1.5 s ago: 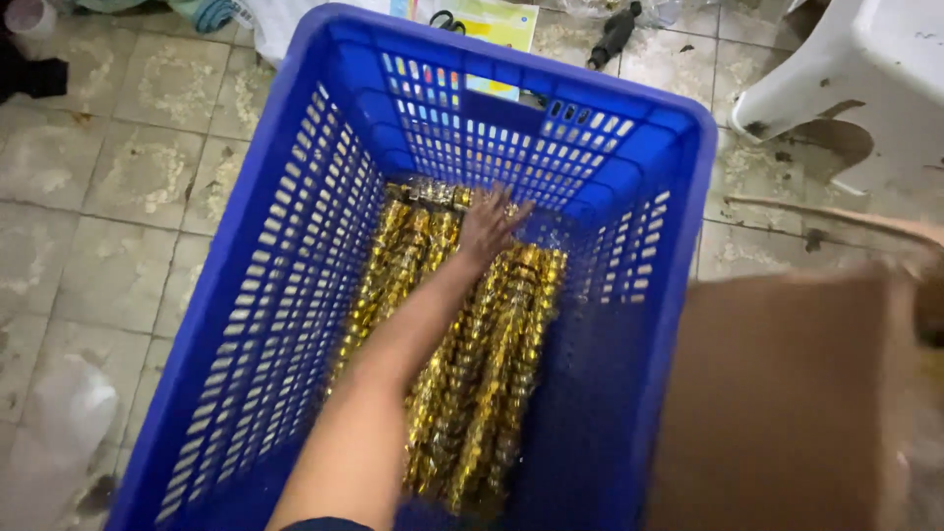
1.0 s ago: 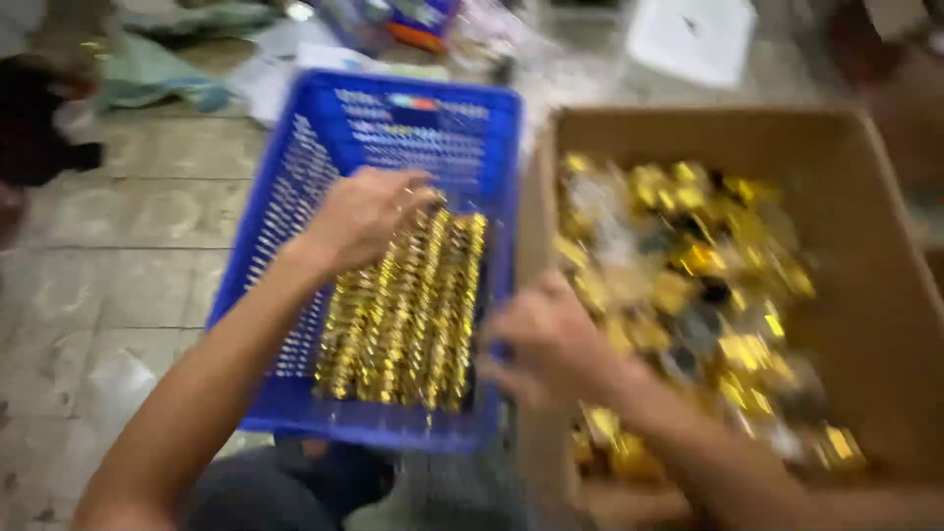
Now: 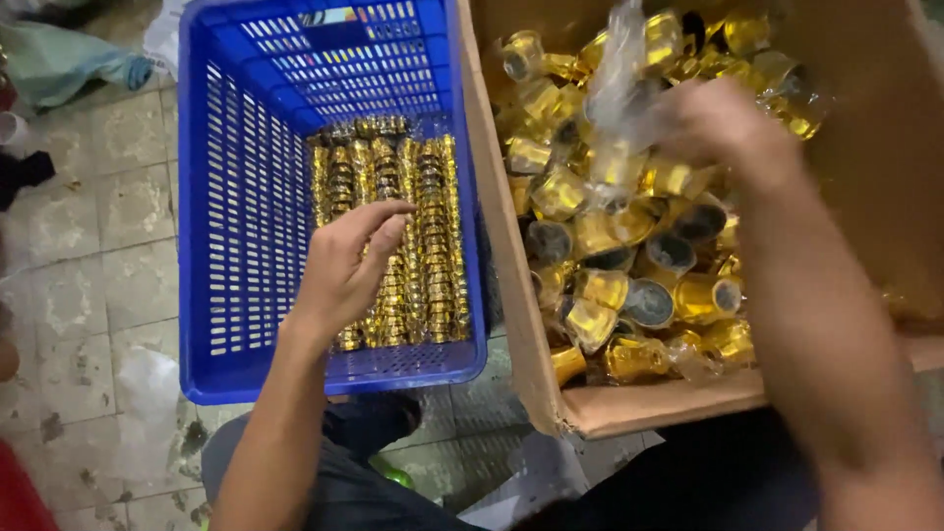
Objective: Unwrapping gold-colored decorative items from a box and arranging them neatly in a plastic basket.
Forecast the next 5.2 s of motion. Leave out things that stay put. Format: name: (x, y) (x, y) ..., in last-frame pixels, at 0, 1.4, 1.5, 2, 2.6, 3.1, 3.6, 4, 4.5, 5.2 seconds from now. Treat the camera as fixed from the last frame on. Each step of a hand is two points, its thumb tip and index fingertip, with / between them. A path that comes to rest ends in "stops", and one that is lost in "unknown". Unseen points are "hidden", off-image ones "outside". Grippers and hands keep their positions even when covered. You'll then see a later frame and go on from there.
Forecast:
clear plastic sleeve of gold ornaments: hidden hidden hidden hidden hidden (478, 186) (445, 185) (425, 180) (423, 159) (423, 199)
crumpled empty clear plastic wrapping: (619, 81) (766, 78) stops
left hand: (398, 219)/(412, 205) (381, 210)/(394, 191) (383, 209)/(393, 188) (397, 208)/(403, 185) (393, 209)/(402, 188) (512, 287)/(425, 179) (445, 217)/(407, 161) (433, 213)/(395, 165) (424, 202)/(384, 162) (433, 249)/(401, 189)
right hand: (664, 139)/(654, 121) (588, 181)/(594, 161) (576, 206)/(583, 159) (600, 228)/(611, 195) (696, 347)/(700, 355) (556, 219)/(559, 250) (516, 169)/(520, 178) (511, 135)/(537, 106) (524, 124)/(527, 135) (513, 186)/(493, 189)

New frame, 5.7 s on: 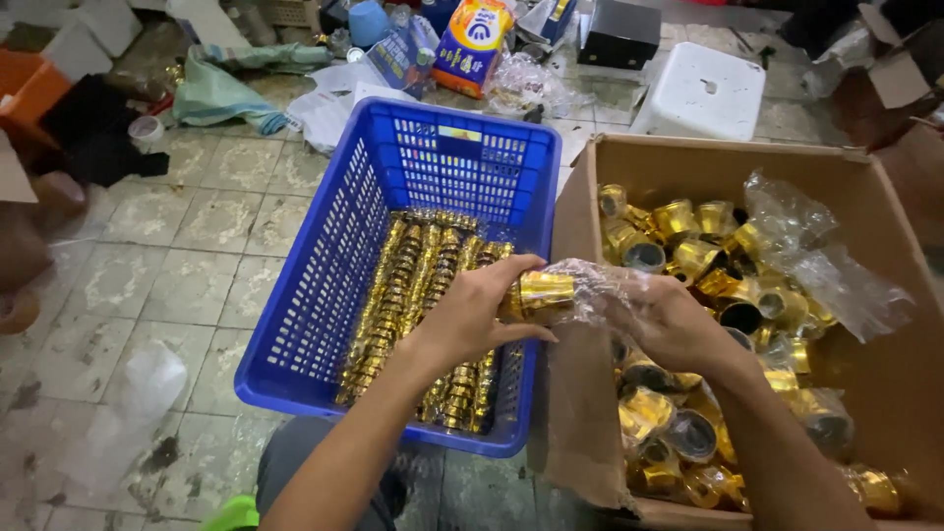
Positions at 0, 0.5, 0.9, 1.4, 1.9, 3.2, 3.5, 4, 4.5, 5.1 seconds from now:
clear plastic sleeve of gold ornaments: (558, 292) (564, 306) (523, 256) (527, 265) (538, 276) (566, 315) (567, 308) (476, 241) (541, 276) (564, 305)
gold cup-shaped ornament: hidden hidden (738, 201) (689, 228) (685, 230) (570, 313) (567, 310) (471, 238) (534, 281) (558, 310)
gold ornament with dark interior: hidden hidden hidden hidden hidden hidden hidden hidden (700, 209) (614, 269)
left hand: (544, 340)/(540, 269) (542, 345)/(547, 271) (518, 301)/(498, 247) (527, 306)/(508, 259) (540, 314)/(517, 256) (586, 364)/(580, 294) (584, 361)/(578, 313) (521, 295)/(501, 242) (546, 307)/(532, 263) (585, 351)/(574, 289)
right hand: (592, 304)/(598, 326) (574, 328)/(583, 318) (734, 226)/(741, 207) (704, 272)/(724, 205) (682, 261)/(685, 254) (614, 290)/(605, 278) (652, 272)/(638, 266) (728, 296)/(737, 284) (723, 233)/(724, 235) (622, 323)/(616, 275)

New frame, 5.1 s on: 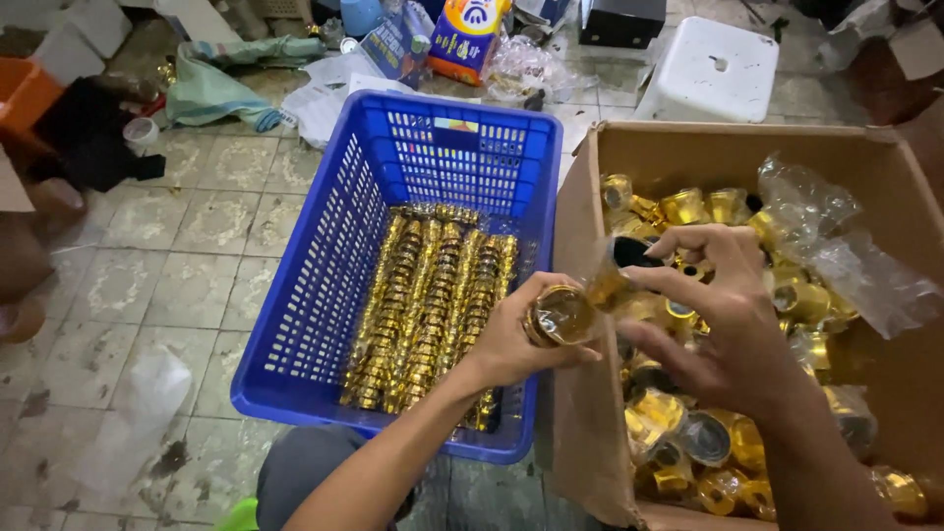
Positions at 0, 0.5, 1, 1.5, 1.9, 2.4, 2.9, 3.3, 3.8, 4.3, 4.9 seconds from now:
clear plastic sleeve of gold ornaments: (568, 310) (577, 329) (568, 324) (563, 354) (548, 365) (537, 347) (532, 335) (525, 333) (548, 312) (566, 316) (559, 321)
gold cup-shaped ornament: (562, 314) (567, 337) hidden hidden hidden hidden hidden hidden hidden hidden hidden
gold ornament with dark interior: (621, 271) (615, 306) (574, 319) (581, 338) (572, 346) (552, 330) (548, 320) (538, 322) (540, 312) (565, 315) hidden
gold ornament with dark interior: hidden hidden hidden hidden hidden hidden hidden (697, 288) (663, 251) (624, 301) (570, 310)
left hand: (591, 359)/(580, 291) (596, 379)/(593, 320) (586, 380)/(591, 308) (573, 336)/(593, 319) (571, 338)/(593, 337) (559, 307)/(573, 318) (544, 293)/(566, 303) (539, 298)/(560, 286) (570, 335)/(559, 268) (587, 346)/(568, 277) (596, 355)/(565, 271)
right hand: (631, 331)/(624, 278) (646, 286)/(623, 265) (638, 287)/(614, 263) (626, 284)/(641, 291) (624, 283)/(641, 294) (810, 224)/(802, 237) (692, 286)/(684, 264) (681, 288)/(695, 273) (694, 256)/(693, 235) (644, 297)/(638, 260) (604, 322)/(601, 295)

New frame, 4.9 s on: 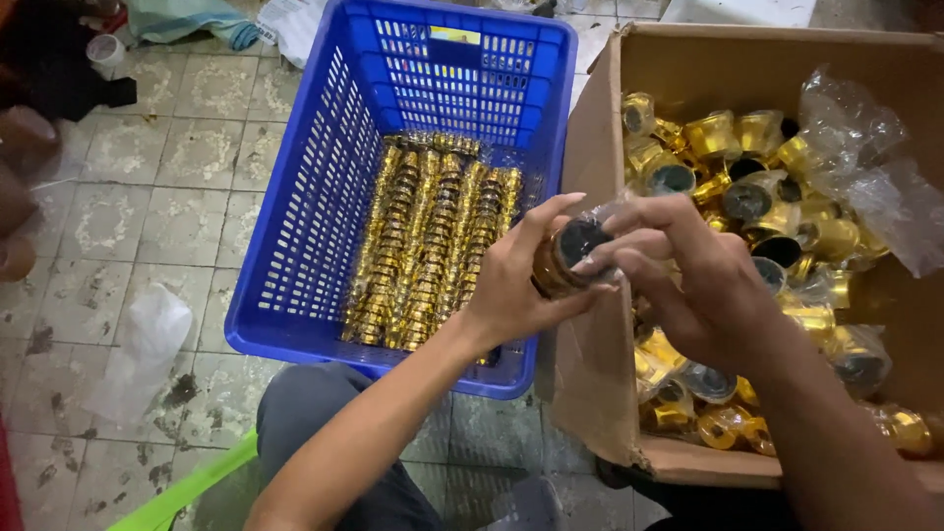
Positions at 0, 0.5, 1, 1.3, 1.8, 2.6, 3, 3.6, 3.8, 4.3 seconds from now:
clear plastic sleeve of gold ornaments: (568, 258) (570, 264) (537, 259) (543, 249) (537, 248) (540, 250) (556, 245) (567, 258) (560, 273) (563, 265)
gold ornament with dark interior: (581, 246) (577, 244) (544, 244) (556, 247) (549, 240) (552, 244) (561, 244) hidden hidden hidden
gold ornament with dark interior: hidden hidden hidden hidden hidden (733, 176) (639, 191) (595, 222) (587, 233) (593, 233)
left hand: (606, 295)/(577, 203) (584, 266)/(589, 224) (550, 252)/(566, 220) (576, 275)/(568, 225) (574, 271)/(561, 219) (573, 272)/(561, 219) (591, 279)/(567, 208) (560, 250)/(586, 212) (570, 255)/(595, 205) (578, 278)/(601, 197)
right hand: (619, 259)/(617, 229) (798, 122)/(815, 102) (702, 207)/(712, 195) (713, 221)/(719, 216) (696, 221)/(711, 214) (744, 160)/(736, 168) (674, 229)/(651, 222) (613, 248)/(615, 244) (609, 235)/(592, 256) (627, 193)/(619, 203)

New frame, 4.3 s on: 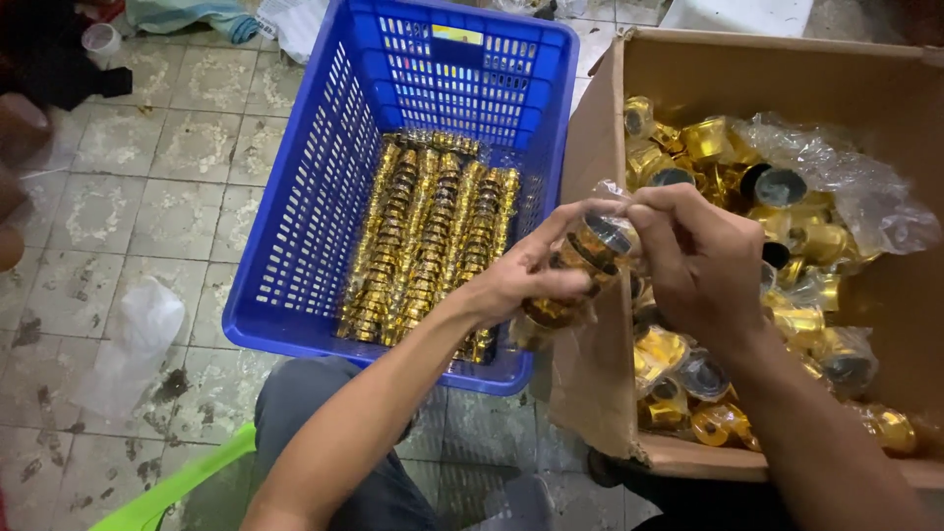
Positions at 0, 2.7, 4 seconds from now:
clear plastic sleeve of gold ornaments: (575, 270) (498, 154) (498, 154)
left hand: (588, 283)/(611, 204) (500, 205)/(487, 188) (536, 233)/(521, 222)

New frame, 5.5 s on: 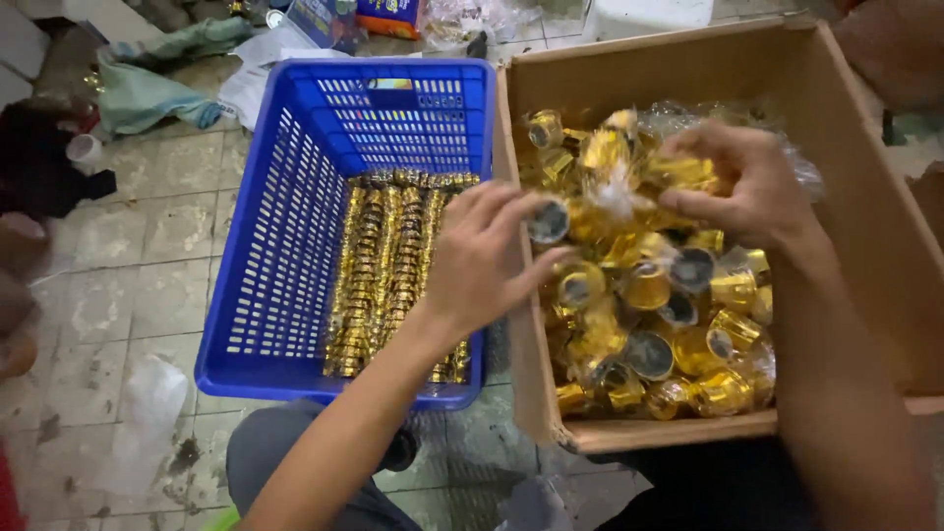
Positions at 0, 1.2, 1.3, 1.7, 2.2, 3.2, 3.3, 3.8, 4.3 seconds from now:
gold ornament in long clear sleeve: (681, 173) (772, 140) (763, 141) outside (784, 136) (490, 180) (478, 180) (485, 181) (503, 239)
small plastic-wrapped gold ornament: (605, 159) (609, 76) (610, 76) (564, 115) (565, 120) (569, 133) stops
left hand: (568, 251)/(547, 196) (603, 109)/(639, 77) (606, 111)/(638, 81) (583, 124)/(557, 107) (685, 113)/(685, 102) (448, 138)/(423, 144) (423, 137)/(412, 157) (423, 170)/(436, 161) (477, 254)/(466, 215)
right hand: (663, 196)/(665, 156) (719, 142)/(768, 95) (720, 151)/(762, 103) (925, 158)/(943, 125) (822, 143)/(812, 117) (567, 241)/(582, 175) (560, 227)/(589, 174) (596, 192)/(582, 201) (572, 253)/(570, 254)

